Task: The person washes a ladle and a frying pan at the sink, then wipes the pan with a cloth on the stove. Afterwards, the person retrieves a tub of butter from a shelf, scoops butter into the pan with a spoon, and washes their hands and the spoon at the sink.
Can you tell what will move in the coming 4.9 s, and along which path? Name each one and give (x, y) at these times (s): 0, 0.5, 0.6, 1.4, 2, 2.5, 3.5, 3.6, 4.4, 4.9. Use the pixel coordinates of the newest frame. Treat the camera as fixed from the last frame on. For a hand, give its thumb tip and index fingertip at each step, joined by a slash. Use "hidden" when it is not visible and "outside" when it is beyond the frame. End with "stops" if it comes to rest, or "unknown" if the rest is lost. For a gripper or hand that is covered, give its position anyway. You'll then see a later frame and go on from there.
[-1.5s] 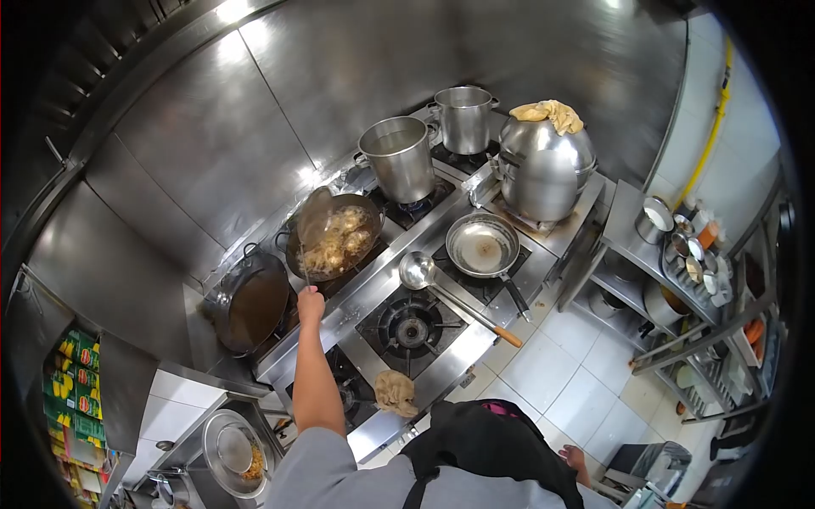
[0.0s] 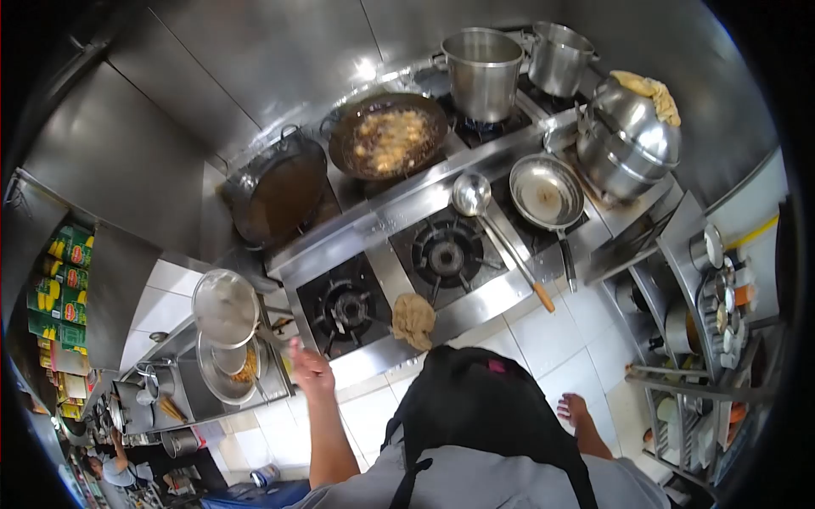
brown wiping cloth: (413, 319) (418, 318) (415, 319) (699, 272) (692, 195) (680, 220) (698, 227) (699, 244) (699, 230) (689, 195)
steel pot of white slurry with spoon: (707, 248) (707, 248) (707, 248) (707, 248) (710, 247) (708, 256) (705, 311) (706, 312) (711, 315) (702, 252)
left hand: (293, 342)/(294, 333) (424, 338)/(422, 305) (423, 337)/(429, 315) (691, 279)/(702, 274) (691, 199)/(696, 197) (680, 228)/(685, 223) (698, 236)/(703, 235) (698, 250)/(705, 250) (697, 243)/(704, 244) (690, 197)/(694, 192)
right hand: (565, 392)/(562, 392) (561, 373)/(558, 371) (567, 383)/(565, 380) (689, 323)/(685, 320) (710, 260)/(707, 263) (708, 272)/(708, 270) (703, 333)/(703, 330) (703, 335)/(703, 331) (708, 336)/(707, 332) (704, 271)/(703, 268)

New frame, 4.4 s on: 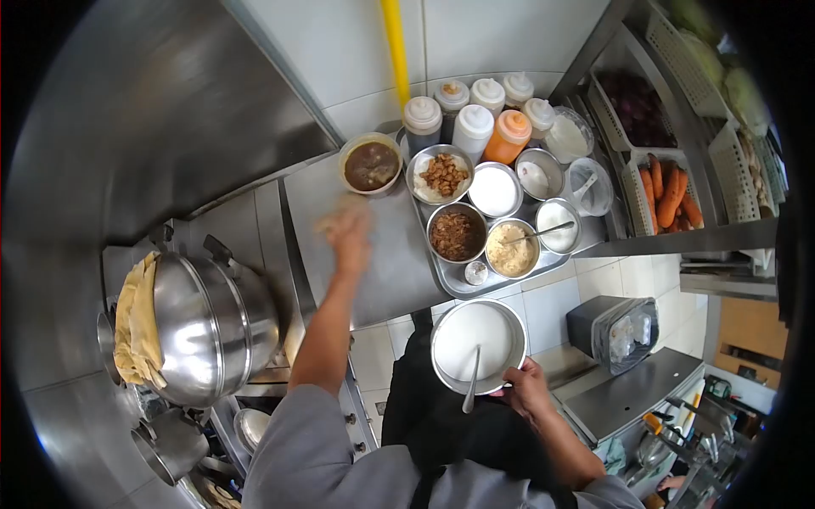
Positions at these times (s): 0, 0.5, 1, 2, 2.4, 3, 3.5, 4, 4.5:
brown wiping cloth: (344, 219) (276, 241) (318, 170) (306, 175) (334, 164) (355, 184) (374, 202) (346, 176) hidden
steel pot of white slurry with spoon: (479, 347) (368, 289) (346, 267) stops
plastic tub of brown sauce: (371, 164) (371, 164) (369, 164) (358, 162) (345, 123) (390, 135) (478, 185) (578, 281) (636, 444)
left hand: (361, 238)/(369, 221) (279, 247)/(273, 227) (312, 187)/(327, 164) (314, 190)/(328, 164) (348, 176)/(357, 164) (378, 173)/(386, 168) (371, 202)/(384, 207) (362, 177)/(358, 174) (584, 332)/(577, 334)
right hand: (503, 369)/(500, 358) (401, 306)/(398, 298) (368, 189)/(378, 194) (369, 179)/(367, 178) (365, 131)/(365, 133) (427, 137)/(431, 139) (517, 191)/(506, 195) (595, 318)/(587, 309) (620, 468)/(621, 463)

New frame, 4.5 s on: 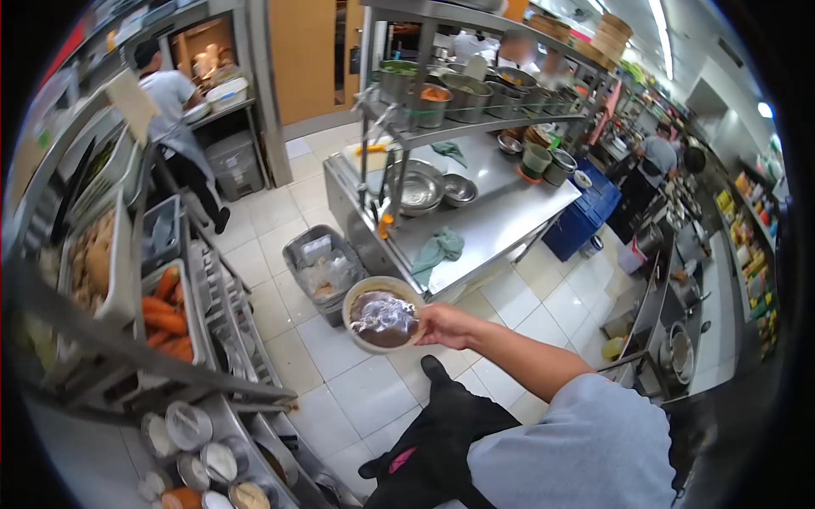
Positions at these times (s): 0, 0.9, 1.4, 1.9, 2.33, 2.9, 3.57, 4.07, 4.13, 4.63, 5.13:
brown wiping cloth: hidden hidden hidden hidden (401, 478) outside outside outside (489, 498) (512, 361) (502, 259)
plastic tub of brown sauce: (382, 314) (499, 162) hidden hidden hidden hidden hidden hidden hidden (497, 154) (497, 154)
left hand: (281, 451)/(290, 446) (395, 260)/(396, 270) (380, 262)/(381, 275) unknown
right hand: (417, 320)/(412, 320) (509, 167)/(506, 167) (499, 148)/(497, 152) unknown

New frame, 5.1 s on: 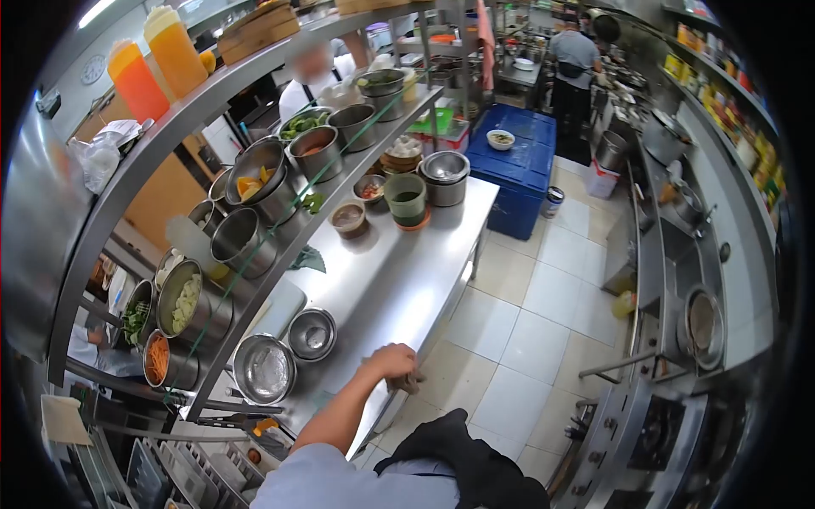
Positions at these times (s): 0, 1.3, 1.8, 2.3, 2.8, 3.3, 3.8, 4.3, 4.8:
brown wiping cloth: (405, 378) (381, 354) (381, 354) (381, 354) hidden hidden hidden hidden hidden
steel frying pan with black handle: outside outside outside outside outside outside outside (702, 417) (706, 252)
steel ladle with wooden handle: outside outside outside outside outside outside outside (607, 354) (628, 217)
left hand: (410, 367)/(411, 365) (195, 124)/(193, 129) (185, 136)/(183, 140) (186, 150)/(191, 145) (540, 309)/(534, 311) outside outside (587, 337)/(579, 353) (612, 236)/(613, 228)
right hand: (558, 480)/(552, 480) (580, 388)/(579, 390) (567, 401)/(566, 402) (562, 403)/(558, 405) outside outside outside (657, 462)/(657, 466) (681, 269)/(682, 275)

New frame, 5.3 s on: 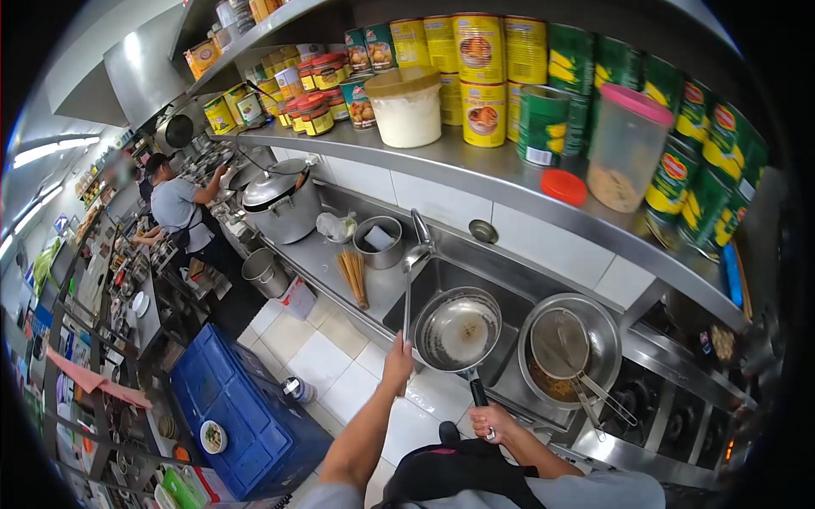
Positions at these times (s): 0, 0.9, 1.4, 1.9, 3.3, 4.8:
steel frying pan with black handle: (457, 328) (466, 329) (487, 330) (468, 309) (480, 352) (474, 357)
steel ladle with wooden handle: (409, 302) (413, 287) (397, 339) (398, 343) (423, 330) (406, 332)
left hand: (410, 343)/(401, 333) (381, 324)/(380, 305) (367, 373)/(364, 355) (367, 386)/(364, 368) (387, 344)/(395, 345) (380, 344)/(389, 343)
right hand: (469, 405)/(482, 412) (438, 399)/(446, 401) (459, 400)/(466, 399) (455, 374)/(466, 384) (474, 416)/(473, 423) (468, 442)/(480, 444)

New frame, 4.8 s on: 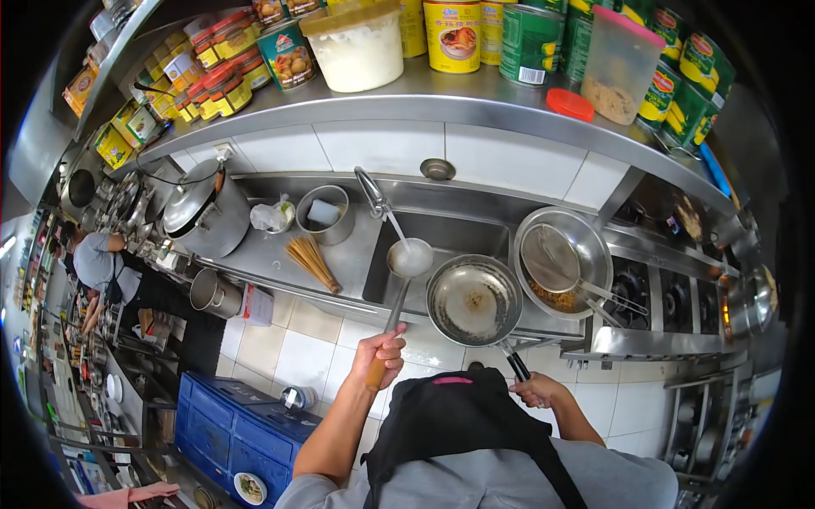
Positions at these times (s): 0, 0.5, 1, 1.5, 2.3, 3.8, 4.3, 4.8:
steel ladle with wooden handle: (399, 302) (405, 306) (433, 323) (423, 310) (392, 305) (398, 307) (401, 305) (410, 307)
left hand: (390, 329)/(400, 324) (391, 342)/(405, 332) (409, 374)/(421, 359) (388, 382)/(390, 347) (381, 330)/(397, 321) (385, 336)/(399, 326) (386, 339)/(404, 328) (401, 361)/(410, 343)

